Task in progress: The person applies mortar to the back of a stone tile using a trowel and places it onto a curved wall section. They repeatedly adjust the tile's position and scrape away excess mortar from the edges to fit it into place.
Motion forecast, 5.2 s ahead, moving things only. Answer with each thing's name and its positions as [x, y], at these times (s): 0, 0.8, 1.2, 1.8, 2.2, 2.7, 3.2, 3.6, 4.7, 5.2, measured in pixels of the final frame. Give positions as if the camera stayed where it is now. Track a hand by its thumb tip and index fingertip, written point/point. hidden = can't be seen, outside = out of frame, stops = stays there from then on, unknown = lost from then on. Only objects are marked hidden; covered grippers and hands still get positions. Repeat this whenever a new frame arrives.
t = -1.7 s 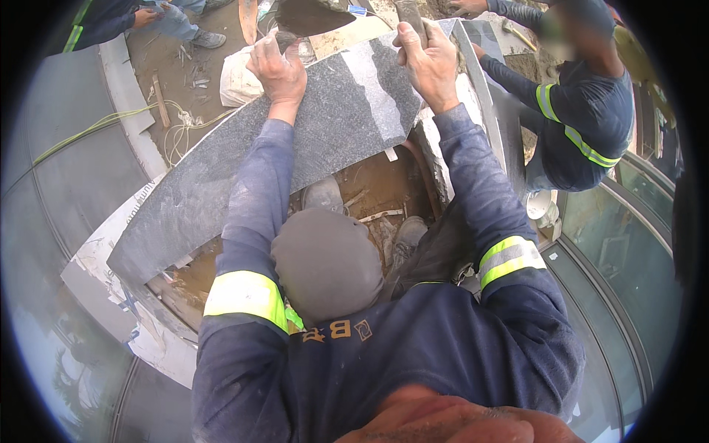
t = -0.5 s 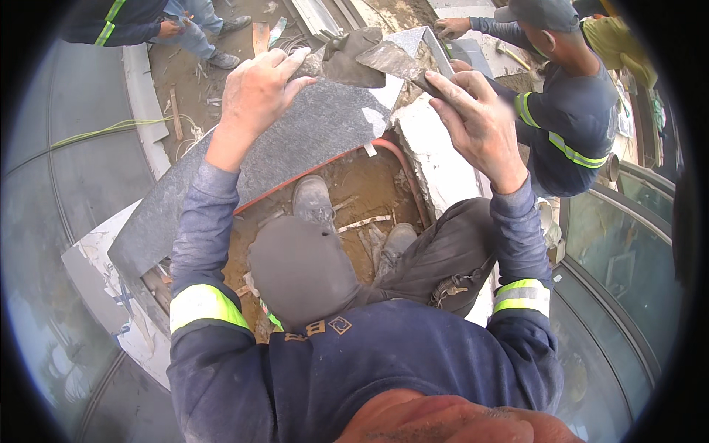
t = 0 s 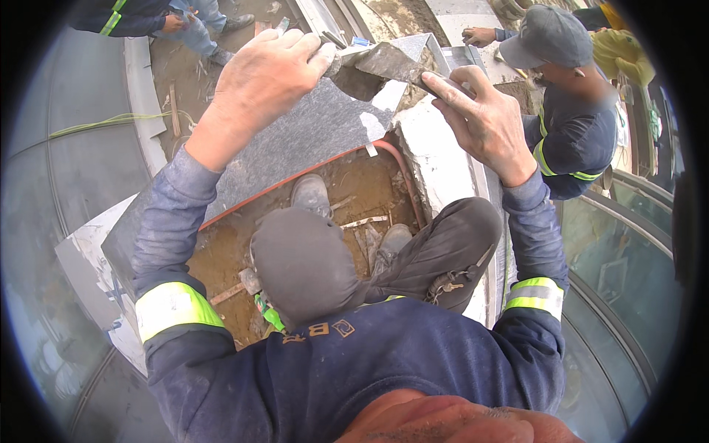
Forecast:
wide mortar trowel: [352, 80] [360, 88] [392, 96] [394, 97] [395, 97] [395, 96] [396, 97] [395, 96] [392, 86] [392, 88]
narrow putty knife: [403, 70] [442, 55] [435, 38] [429, 37] [426, 45] [430, 40] [440, 35] [428, 41] [392, 59] [437, 16]
left hand: [307, 65]/[328, 45] [340, 102]/[335, 82] [365, 104]/[362, 85] [367, 106]/[366, 86] [365, 106]/[365, 85] [367, 105]/[367, 85] [366, 105]/[366, 85] [367, 104]/[367, 84] [366, 101]/[361, 80] [364, 103]/[359, 82]
right hand: [441, 105]/[424, 77] [466, 70]/[460, 65] [451, 45]/[449, 40] [448, 41]/[444, 37] [447, 49]/[441, 42] [454, 49]/[450, 41] [461, 45]/[457, 38] [449, 48]/[444, 40] [424, 80]/[415, 70] [438, 2]/outside

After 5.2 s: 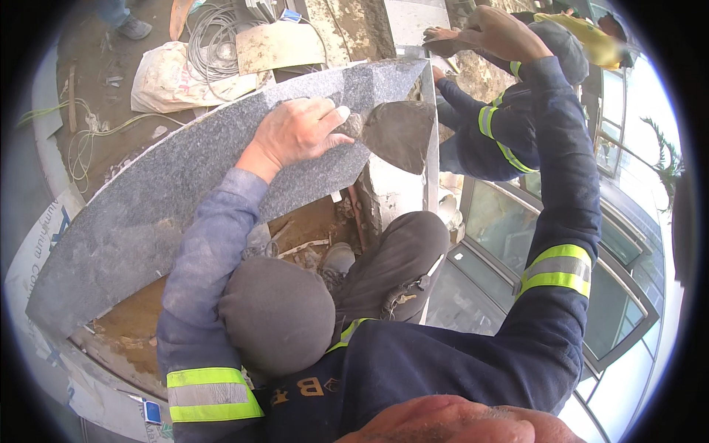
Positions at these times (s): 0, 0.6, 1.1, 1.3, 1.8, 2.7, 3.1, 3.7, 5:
wide mortar trowel: [387, 133] [397, 136] [403, 138] [397, 140] [373, 124] [335, 85] [347, 87] [349, 88] [357, 97]
narrow putty knife: [452, 47] [422, 48] [345, 47] [339, 23] [451, 87] [379, 114] [451, 87] [441, 83] [455, 80]
left hand: [344, 143]/[344, 114] [360, 146]/[354, 119] [360, 146]/[354, 120] [355, 150]/[352, 120] [344, 140]/[335, 111] [325, 116]/[311, 81] [329, 115]/[317, 82] [331, 115]/[319, 84] [336, 119]/[323, 89]
right hand: [465, 35]/[472, 30] [413, 25]/[424, 16] [343, 36]/[364, 26] [370, 16]/[385, 18] [467, 103]/[461, 100] [408, 119]/[403, 106] [464, 110]/[464, 95] [455, 105]/[452, 90] [473, 106]/[469, 89]

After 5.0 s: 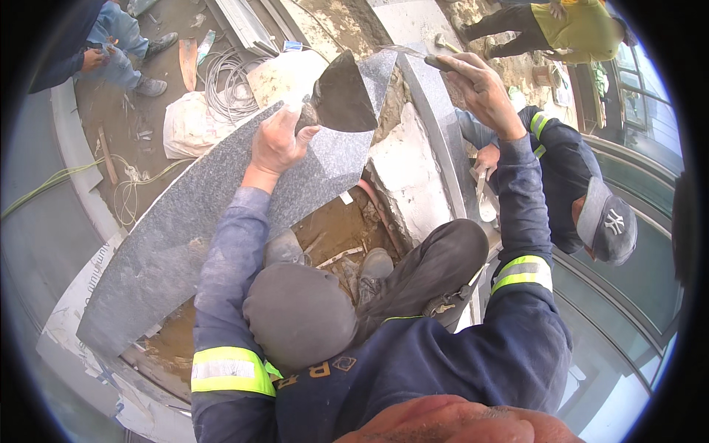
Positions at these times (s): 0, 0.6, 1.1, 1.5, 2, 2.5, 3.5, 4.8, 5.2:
wide mortar trowel: [335, 102] [365, 119] [362, 115] [359, 115] [356, 113] [345, 112] [281, 83] [544, 121] [560, 138]
narrow putty knife: [421, 55] [366, 48] [406, 39] [405, 41] [416, 42] [450, 35] [477, 101] [583, 184] [551, 207]
left hand: [321, 127]/[303, 104] [337, 142]/[319, 117] [336, 141]/[317, 115] [334, 139]/[316, 117] [332, 137]/[315, 113] [328, 136]/[312, 114] [296, 112]/[279, 97] [529, 159]/[500, 153] [520, 182]/[499, 181]
right hand: [448, 74]/[437, 59] [390, 43]/[377, 39] [426, 39]/[420, 37] [429, 37]/[424, 27] [434, 48]/[426, 43] [473, 55]/[468, 43] [490, 113]/[472, 94] [573, 209]/[567, 181] [549, 233]/[519, 231]

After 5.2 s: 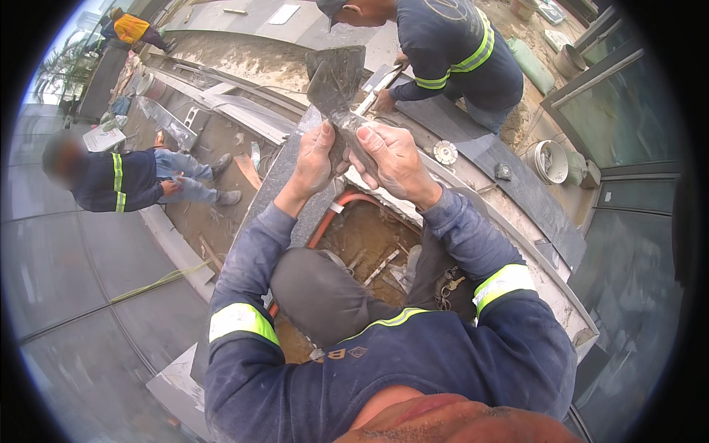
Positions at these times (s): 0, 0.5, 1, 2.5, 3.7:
wide mortar trowel: [345, 69] [290, 85] [321, 88] [347, 88] [287, 80]
narrow putty knife: [341, 115] [344, 118] [392, 67] [392, 69] [387, 81]
left hand: [323, 124]/[352, 130] [289, 116]/[323, 120] [311, 124]/[341, 131] [337, 131]/[335, 132] [291, 117]/[300, 128]
right hand: [365, 128]/[351, 148] [353, 141]/[351, 107] [388, 99]/[394, 68] [398, 98]/[400, 78] [388, 109]/[392, 80]

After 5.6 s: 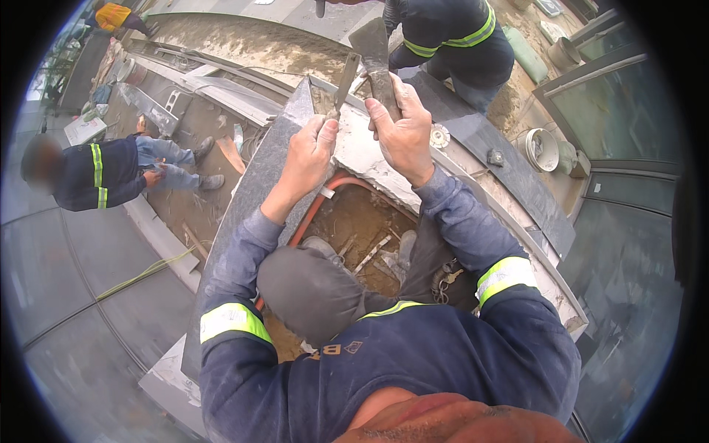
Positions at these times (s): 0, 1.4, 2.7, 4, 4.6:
wide mortar trowel: [345, 84] [273, 86] [279, 79] [275, 190] [273, 187]
narrow putty knife: [378, 69] [340, 99] [322, 115] [275, 136] [281, 135]
left hand: [335, 122]/[330, 137] [278, 136]/[266, 123] [290, 147]/[271, 123] [270, 219]/[262, 209] [267, 217]/[259, 209]
right hand: [366, 105]/[377, 79] [359, 115]/[347, 118] [343, 133]/[333, 125] [290, 136]/[280, 130] [297, 136]/[286, 130]

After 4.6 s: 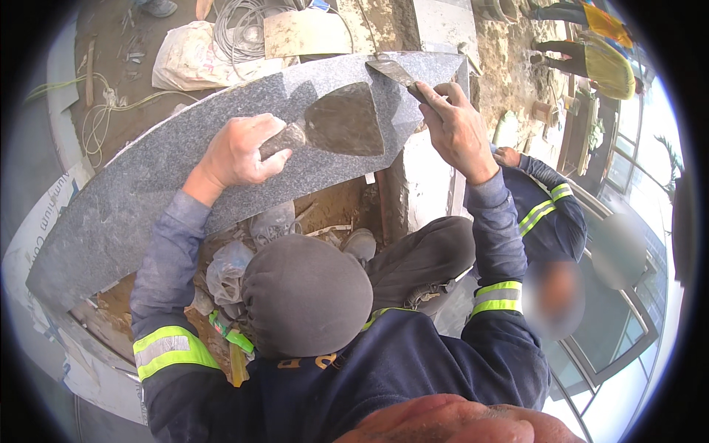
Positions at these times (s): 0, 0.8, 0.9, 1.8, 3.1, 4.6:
wide mortar trowel: [331, 124] [329, 121] [328, 121] [328, 124] [317, 131] [324, 123]
narrow putty knife: [405, 81] [423, 76] [420, 69] [362, 82] [379, 92] [455, 43]
right hand: [424, 108]/[419, 87] [440, 102]/[435, 82] [437, 96]/[432, 75] [386, 118]/[379, 91] [392, 128]/[392, 100] [476, 40]/[468, 46]

